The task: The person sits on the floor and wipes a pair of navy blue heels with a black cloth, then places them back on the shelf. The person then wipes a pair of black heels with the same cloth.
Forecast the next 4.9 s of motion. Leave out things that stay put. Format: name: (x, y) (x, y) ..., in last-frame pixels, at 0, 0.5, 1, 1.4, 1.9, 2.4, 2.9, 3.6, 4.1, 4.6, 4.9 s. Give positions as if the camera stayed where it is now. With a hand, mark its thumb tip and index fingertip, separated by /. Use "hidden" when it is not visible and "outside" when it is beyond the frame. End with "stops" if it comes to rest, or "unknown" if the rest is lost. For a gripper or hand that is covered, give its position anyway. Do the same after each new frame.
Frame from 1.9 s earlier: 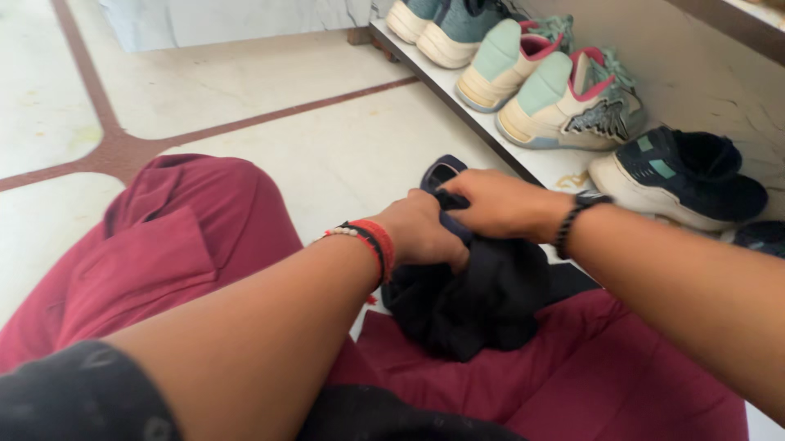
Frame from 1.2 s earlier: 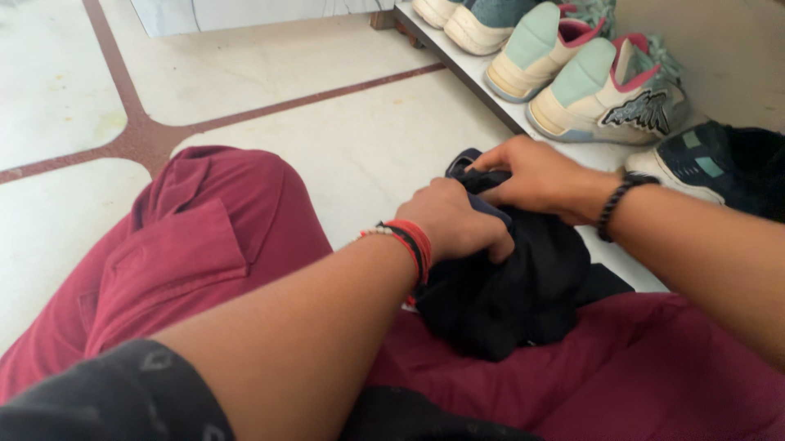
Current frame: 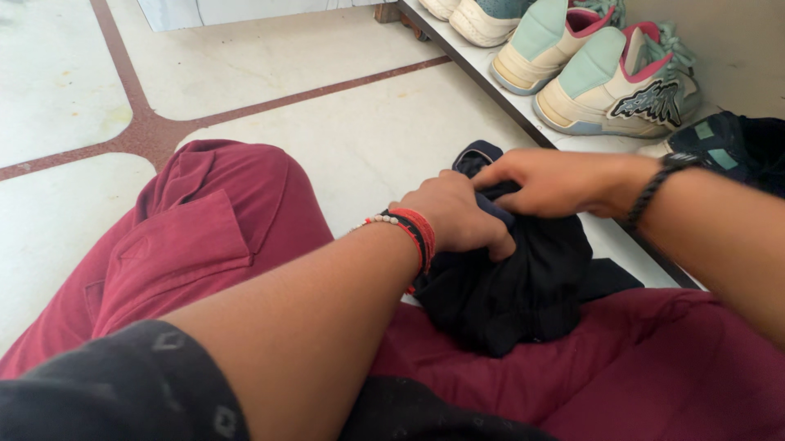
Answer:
navy blue suede heel: (486, 198) (482, 201) (480, 193) (484, 193) (489, 197) (485, 192) (441, 169) (477, 155) (541, 49) outside outside
black cloth: (513, 284) (507, 282) (515, 275) (518, 263) (523, 263) (515, 250) (473, 268) (521, 233) (554, 214) (574, 148) (616, 113)
left hand: (498, 259)/(453, 203) (498, 264)/(459, 200) (499, 256)/(459, 218) (494, 252)/(446, 202) (499, 253)/(452, 197) (488, 250)/(449, 195) (458, 123)/(477, 149) (480, 102)/(495, 143) outside/(542, 48) outside outside
right hand: (491, 216)/(464, 203) (464, 190)/(455, 186) (517, 195)/(482, 196) (526, 174)/(496, 172) (495, 183)/(476, 169) (547, 171)/(538, 169) (478, 199)/(488, 135) (557, 137)/(572, 94) (697, 83)/(709, 62) outside outside

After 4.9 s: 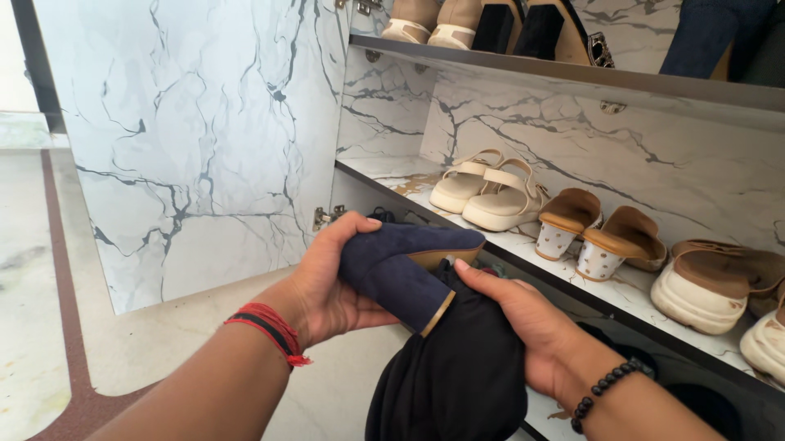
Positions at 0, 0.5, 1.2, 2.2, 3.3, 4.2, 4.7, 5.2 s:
navy blue suede heel: (405, 260) (421, 208) outside outside outside outside (653, 1) (649, 12)
black cloth: (454, 367) (521, 335) (593, 224) (600, 243) (631, 251) (663, 257) (676, 257) (684, 269)
left hand: (372, 220)/(409, 253) (382, 159)/(417, 200) outside outside outside (615, 46)/(563, 16) (618, 60)/(592, 78) (657, 76)/(640, 80)
right hand: (461, 265)/(439, 284) (479, 227)/(464, 258) (616, 35)/outside (607, 115)/(604, 76) (653, 116)/(688, 39) (656, 138)/(667, 73) (660, 138)/(670, 75) (688, 143)/(701, 82)

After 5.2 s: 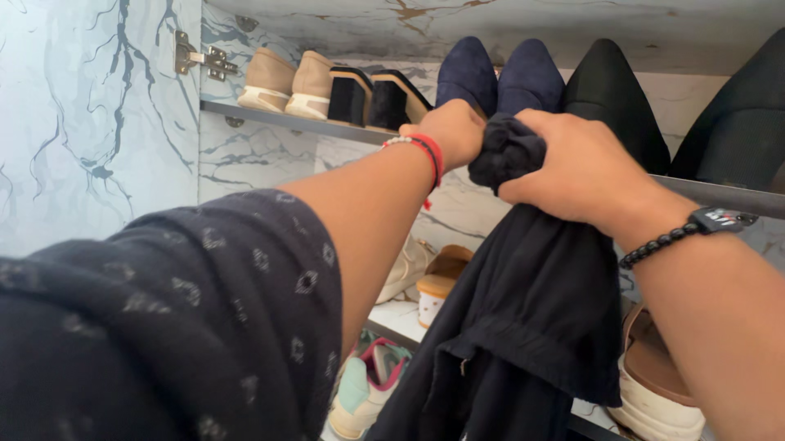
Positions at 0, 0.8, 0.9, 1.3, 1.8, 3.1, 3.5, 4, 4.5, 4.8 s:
navy blue suede heel: (530, 81) (530, 81) (530, 81) (533, 76) (518, 67) hidden hidden (272, 412) outside outside
black cloth: (521, 306) (556, 303) (556, 305) (559, 305) (557, 313) (549, 323) (535, 349) (446, 440) outside outside
left hand: (490, 130)/(481, 132) (495, 127)/(474, 127) (493, 119)/(472, 115) (528, 142)/(492, 123) (527, 100)/(470, 93) (430, 144)/(462, 146) (378, 222)/(396, 158) (155, 391)/(293, 309) outside outside
right hand: (508, 194)/(512, 141) (531, 210)/(531, 147) (534, 210)/(534, 142) (539, 215)/(535, 143) (537, 222)/(533, 159) (553, 223)/(553, 168) (544, 219)/(549, 161) (432, 320)/(426, 295) outside outside

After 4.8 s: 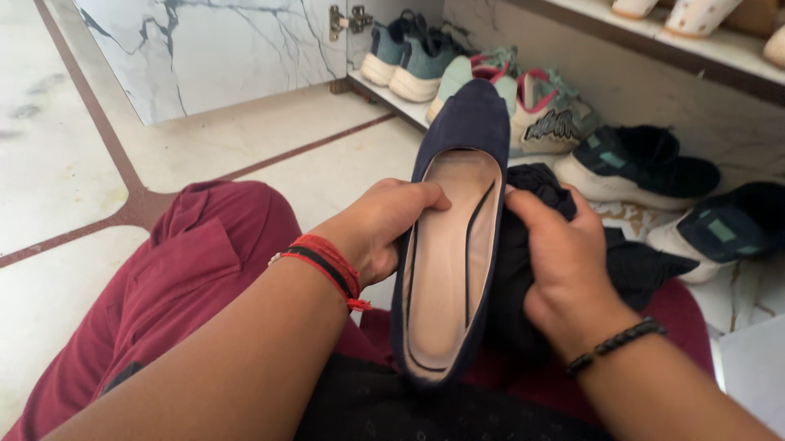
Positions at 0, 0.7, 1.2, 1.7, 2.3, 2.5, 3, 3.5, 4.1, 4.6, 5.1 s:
navy blue suede heel: (451, 233) (443, 249) (411, 243) (443, 250) (426, 255) (436, 265) (419, 264) (421, 281) (442, 253) (398, 236) (444, 245)
black cloth: (527, 269) (518, 272) (531, 291) (522, 250) (507, 260) (517, 262) (494, 255) (554, 255) (512, 258) (511, 280) (522, 258)
left hand: (442, 197)/(447, 209) (433, 223)/(447, 234) (383, 211)/(398, 224) (441, 231)/(451, 235) (420, 203)/(421, 226) (441, 203)/(447, 231) (410, 187)/(401, 216) (397, 212)/(427, 222) (438, 173)/(423, 192) (360, 181)/(347, 212) (415, 198)/(437, 228)
right hand: (509, 189)/(516, 179) (481, 184)/(491, 173) (475, 251)/(466, 223) (483, 156)/(495, 140) (495, 169)/(513, 147) (493, 168)/(509, 148) (492, 166)/(495, 138) (433, 258)/(416, 218) (469, 146)/(484, 116) (441, 233)/(423, 203) (501, 184)/(512, 164)

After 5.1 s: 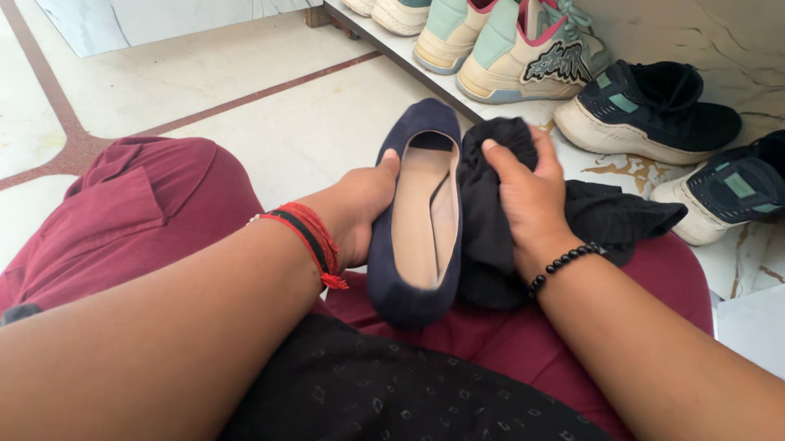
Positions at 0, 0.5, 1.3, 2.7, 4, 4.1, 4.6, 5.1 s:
navy blue suede heel: (420, 211) (354, 185) (405, 175) (354, 119) (398, 187) (393, 185) (402, 208) (421, 185)
black cloth: (503, 227) (480, 250) (506, 241) (479, 252) (493, 245) (487, 233) (480, 228) (494, 222)
left hand: (391, 159)/(415, 193) (295, 135)/(335, 159) (379, 181)/(402, 180) (357, 95)/(376, 118) (388, 140)/(373, 163) (405, 128)/(396, 169) (442, 197)/(402, 176) (443, 218)/(395, 188)
right hand: (484, 143)/(498, 122) (422, 191)/(416, 153) (449, 172)/(448, 149) (431, 176)/(414, 162) (425, 184)/(422, 187) (445, 162)/(435, 168) (449, 155)/(479, 111) (489, 136)/(509, 119)

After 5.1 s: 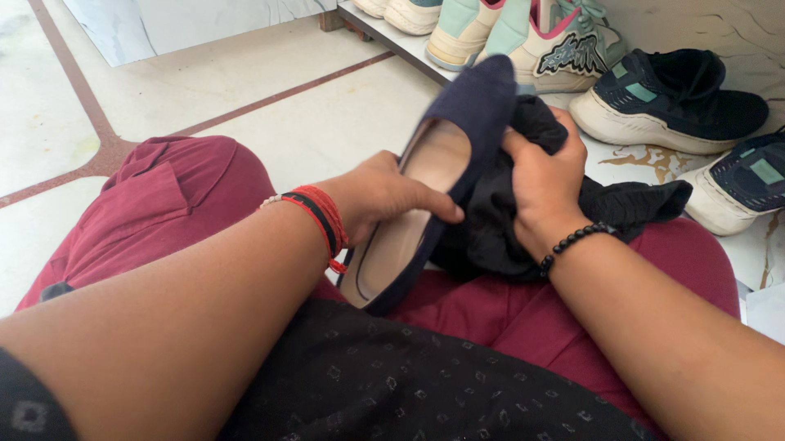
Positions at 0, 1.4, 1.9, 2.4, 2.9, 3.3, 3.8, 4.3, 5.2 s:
navy blue suede heel: (432, 178) (405, 239) (396, 230) (409, 211) (407, 208) (407, 191) (407, 187) (369, 170) (359, 114)
black cloth: (505, 214) (499, 239) (487, 242) (486, 237) (486, 233) (483, 225) (494, 203) (470, 211) (460, 218)
left hand: (453, 210)/(406, 182) (431, 232)/(389, 192) (397, 223)/(387, 174) (392, 225)/(383, 185) (419, 236)/(380, 167) (392, 231)/(368, 150) (383, 176)/(386, 195) (347, 173)/(371, 175) (351, 143)/(357, 134)
right hand: (500, 128)/(519, 111) (444, 202)/(426, 179) (439, 188)/(433, 155) (461, 168)/(483, 131) (454, 185)/(460, 146) (468, 170)/(470, 151) (486, 147)/(489, 133) (459, 188)/(427, 143) (428, 150)/(435, 118)

